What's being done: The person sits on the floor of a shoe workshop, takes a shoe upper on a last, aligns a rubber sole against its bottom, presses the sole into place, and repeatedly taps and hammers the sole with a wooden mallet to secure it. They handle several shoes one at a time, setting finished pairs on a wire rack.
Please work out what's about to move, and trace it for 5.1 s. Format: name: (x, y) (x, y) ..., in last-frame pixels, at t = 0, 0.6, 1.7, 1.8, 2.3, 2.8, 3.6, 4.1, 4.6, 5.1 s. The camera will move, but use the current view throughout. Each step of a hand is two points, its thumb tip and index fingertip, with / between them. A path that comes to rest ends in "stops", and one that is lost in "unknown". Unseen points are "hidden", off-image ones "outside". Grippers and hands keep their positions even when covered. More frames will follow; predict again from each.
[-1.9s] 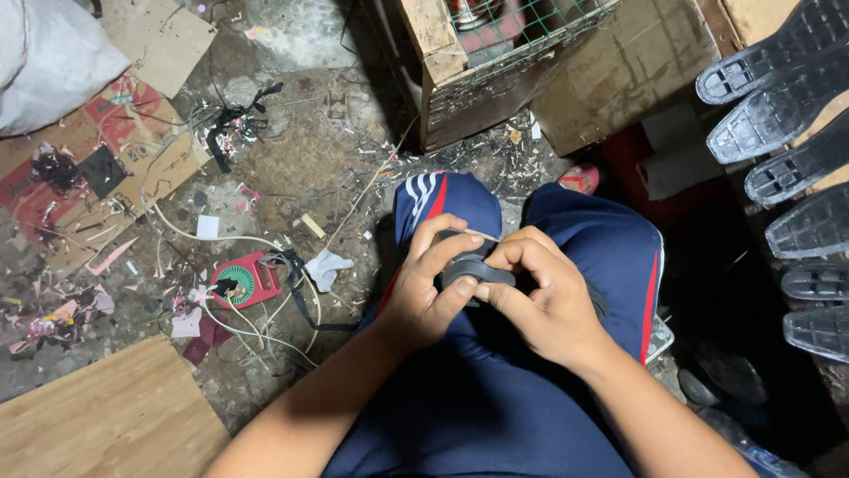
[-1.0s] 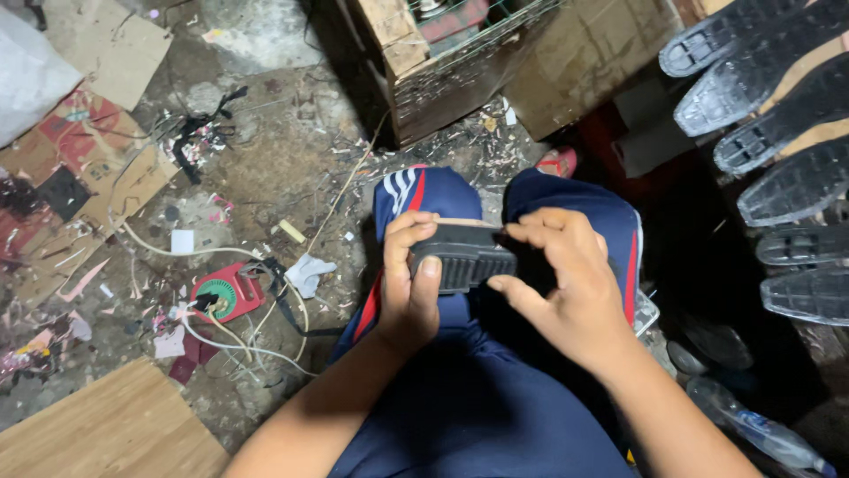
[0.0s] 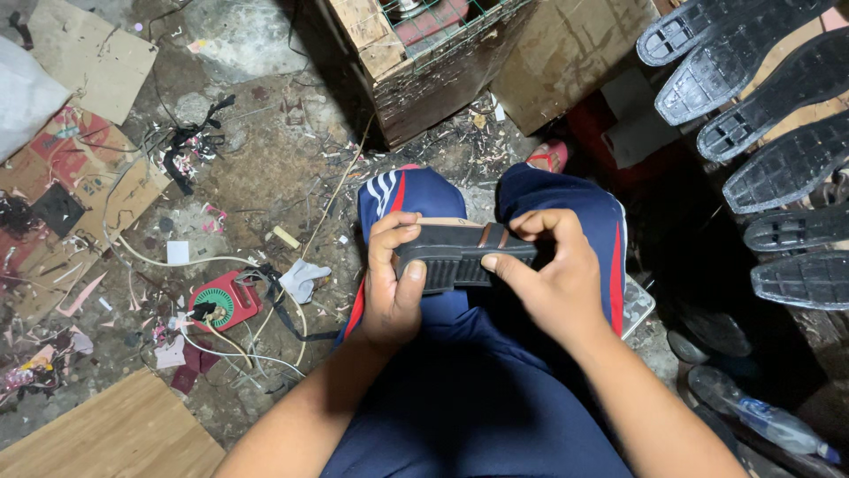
left hand: (419, 265)/(411, 226) (443, 275)/(414, 230) (431, 269)/(443, 230) (459, 272)/(464, 223) (491, 256)/(473, 226) (488, 259)/(473, 231) (486, 281)/(510, 232) (390, 225)/(400, 195) (476, 286)/(481, 250) (476, 272)/(481, 253)
right hand: (491, 259)/(523, 234) (472, 267)/(485, 253) (518, 266)/(528, 241) (517, 261)/(527, 242) (512, 254)/(530, 238) (540, 264)/(554, 246) (537, 276)/(579, 236) (541, 302)/(550, 247) (504, 289)/(520, 257) (504, 271)/(521, 266)

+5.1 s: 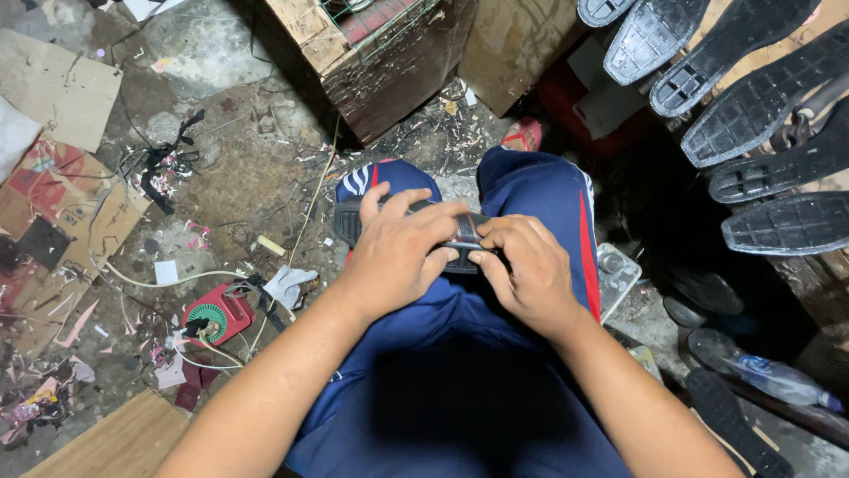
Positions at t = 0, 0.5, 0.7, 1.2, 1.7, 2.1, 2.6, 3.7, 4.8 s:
black shoe with brown stripes and rubber sole on a last: (451, 239) (450, 245) (451, 245) (445, 248) (437, 250) (433, 249) (429, 248) (432, 252) (422, 256)
left hand: (447, 257)/(449, 237) (457, 262)/(462, 236) (457, 262)/(461, 240) (458, 266)/(475, 241) (477, 266)/(471, 254) (477, 263)/(471, 251) (475, 259)/(471, 242) (421, 256)/(414, 240) (400, 251)/(396, 233)
right hand: (473, 253)/(488, 245) (471, 257)/(485, 250) (470, 260)/(491, 234) (494, 281)/(509, 249) (491, 277)/(507, 256) (489, 276)/(517, 222) (487, 274)/(495, 246) (443, 260)/(460, 252) (422, 254)/(435, 241)

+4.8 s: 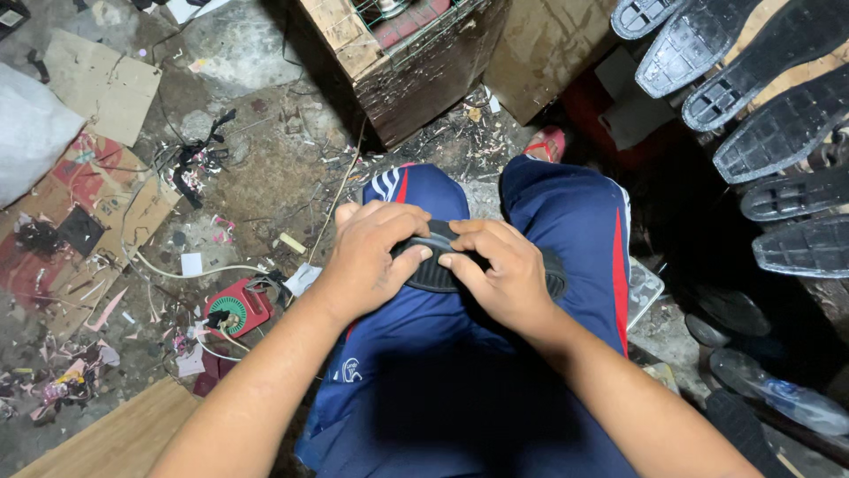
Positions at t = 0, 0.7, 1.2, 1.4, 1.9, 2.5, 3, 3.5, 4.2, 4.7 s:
black shoe with brown stripes and rubber sole on a last: (444, 260) (441, 269) (464, 269) (496, 265) (547, 269) (500, 281) (455, 269) (456, 268) (452, 270) (446, 267)
left hand: (423, 255)/(419, 236) (420, 264)/(411, 233) (464, 295)/(460, 238) (521, 294)/(510, 228) (559, 301)/(564, 223) (494, 309)/(500, 242) (448, 277)/(453, 231) (436, 267)/(434, 241) (445, 276)/(422, 246) (432, 271)/(412, 237)
right hand: (444, 259)/(458, 246) (443, 267)/(445, 234) (509, 286)/(501, 242) (541, 298)/(537, 247) (561, 282)/(580, 255) (510, 308)/(526, 275) (471, 277)/(481, 255) (465, 290)/(482, 240) (468, 279)/(491, 241) (462, 288)/(464, 234)

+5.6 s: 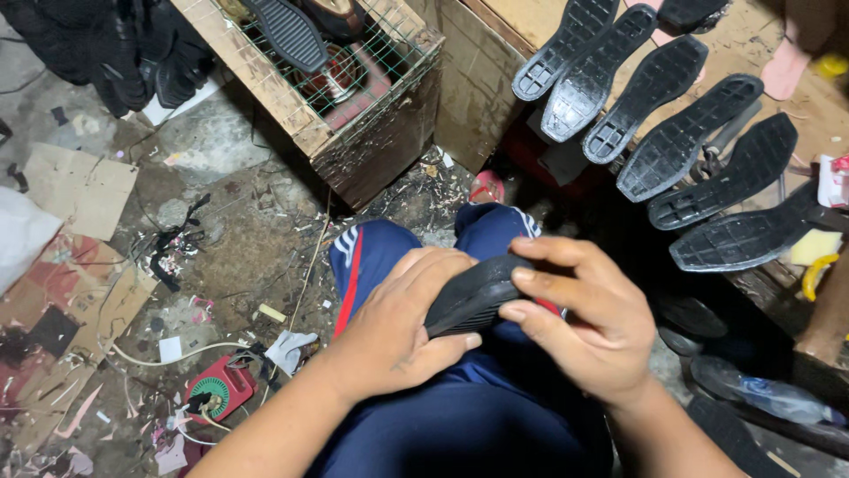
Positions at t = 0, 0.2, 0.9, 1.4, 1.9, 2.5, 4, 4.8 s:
black shoe with brown stripes and rubber sole on a last: (471, 295) (454, 306) (467, 296) (463, 281) (458, 279) (443, 288) (440, 296) (445, 288)
left hand: (470, 347)/(471, 271) (452, 354)/(460, 282) (459, 334)/(485, 281) (471, 307)/(491, 261) (476, 303)/(491, 252) (485, 307)/(490, 262) (498, 315)/(487, 276) (469, 312)/(462, 270)
right hand: (515, 313)/(521, 276) (494, 319)/(501, 298) (531, 313)/(528, 281) (500, 296)/(508, 263) (492, 291)/(502, 261) (488, 288)/(500, 273) (506, 304)/(526, 291) (495, 309)/(507, 282)

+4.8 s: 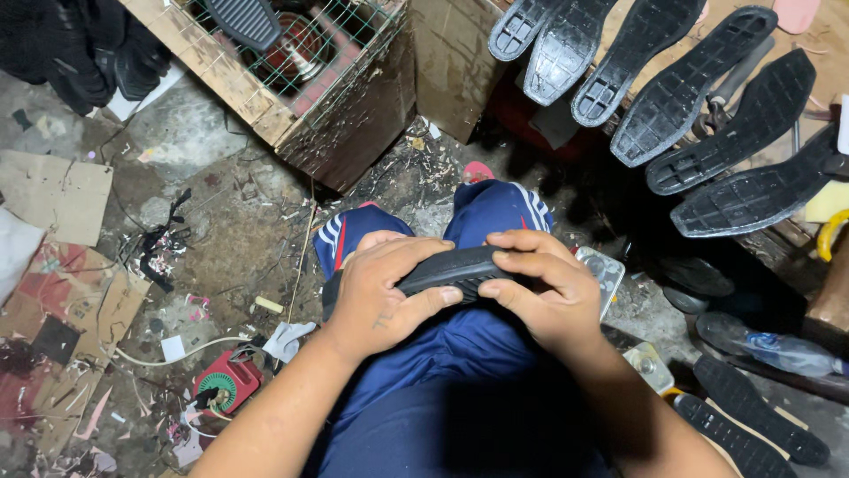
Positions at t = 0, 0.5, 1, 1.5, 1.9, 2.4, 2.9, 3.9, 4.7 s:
black shoe with brown stripes and rubber sole on a last: (431, 274) (427, 279) (425, 273) (415, 268) (420, 237) (432, 227) (437, 236) (440, 240) (448, 241)
cobbler's hammer with wooden handle: (833, 285) (833, 285) hidden hidden hidden outside (605, 243) (694, 253) (609, 275)
left hand: (457, 298)/(447, 254) (482, 297)/(467, 250) (406, 315)/(381, 255) (408, 297)/(373, 251) (382, 253)/(365, 221) (372, 229)/(366, 213) (377, 234)/(368, 214) (376, 241)/(365, 224) (397, 272)/(388, 219)
right hand: (487, 290)/(498, 261) (512, 279)/(522, 255) (481, 294)/(477, 245) (433, 287)/(444, 235) (474, 232)/(489, 186) (811, 257)/outside (588, 295)/(599, 258) (566, 291)/(580, 282) (597, 293)/(594, 273)

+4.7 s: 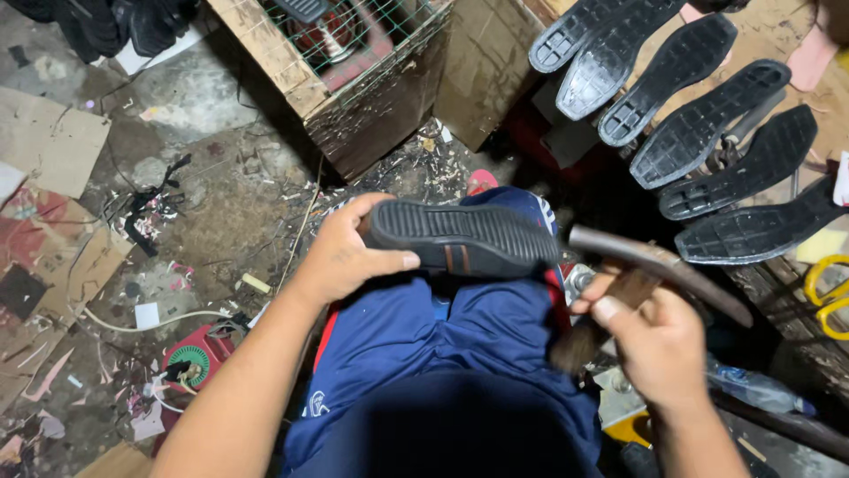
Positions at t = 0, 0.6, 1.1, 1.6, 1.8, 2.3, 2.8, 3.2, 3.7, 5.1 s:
black shoe with brown stripes and rubber sole on a last: (462, 240) (436, 290) (428, 287) (425, 287) (424, 287) (429, 284) (433, 283) (439, 286) (411, 265) (390, 296)
cobbler's hammer with wooden handle: (637, 281) (537, 274) (486, 259) (515, 274) (511, 265) (501, 237) (508, 224) (504, 223) (541, 253) (527, 345)
left hand: (409, 263)/(405, 211) (409, 241)/(410, 217) (417, 249)/(410, 222) (408, 242)/(403, 222) (407, 245)/(403, 224) (426, 235)/(417, 215) (424, 217)/(417, 219) (423, 217)/(419, 226) (432, 300)/(405, 235) (345, 271)/(365, 270)
right hand: (599, 308)/(597, 289) (512, 279)/(511, 292) (462, 290)/(482, 283) (481, 276)/(488, 280) (478, 269)/(483, 272) (456, 261)/(472, 264) (472, 228)/(484, 238) (474, 203)/(484, 226) (495, 272)/(525, 265) (464, 361)/(496, 350)

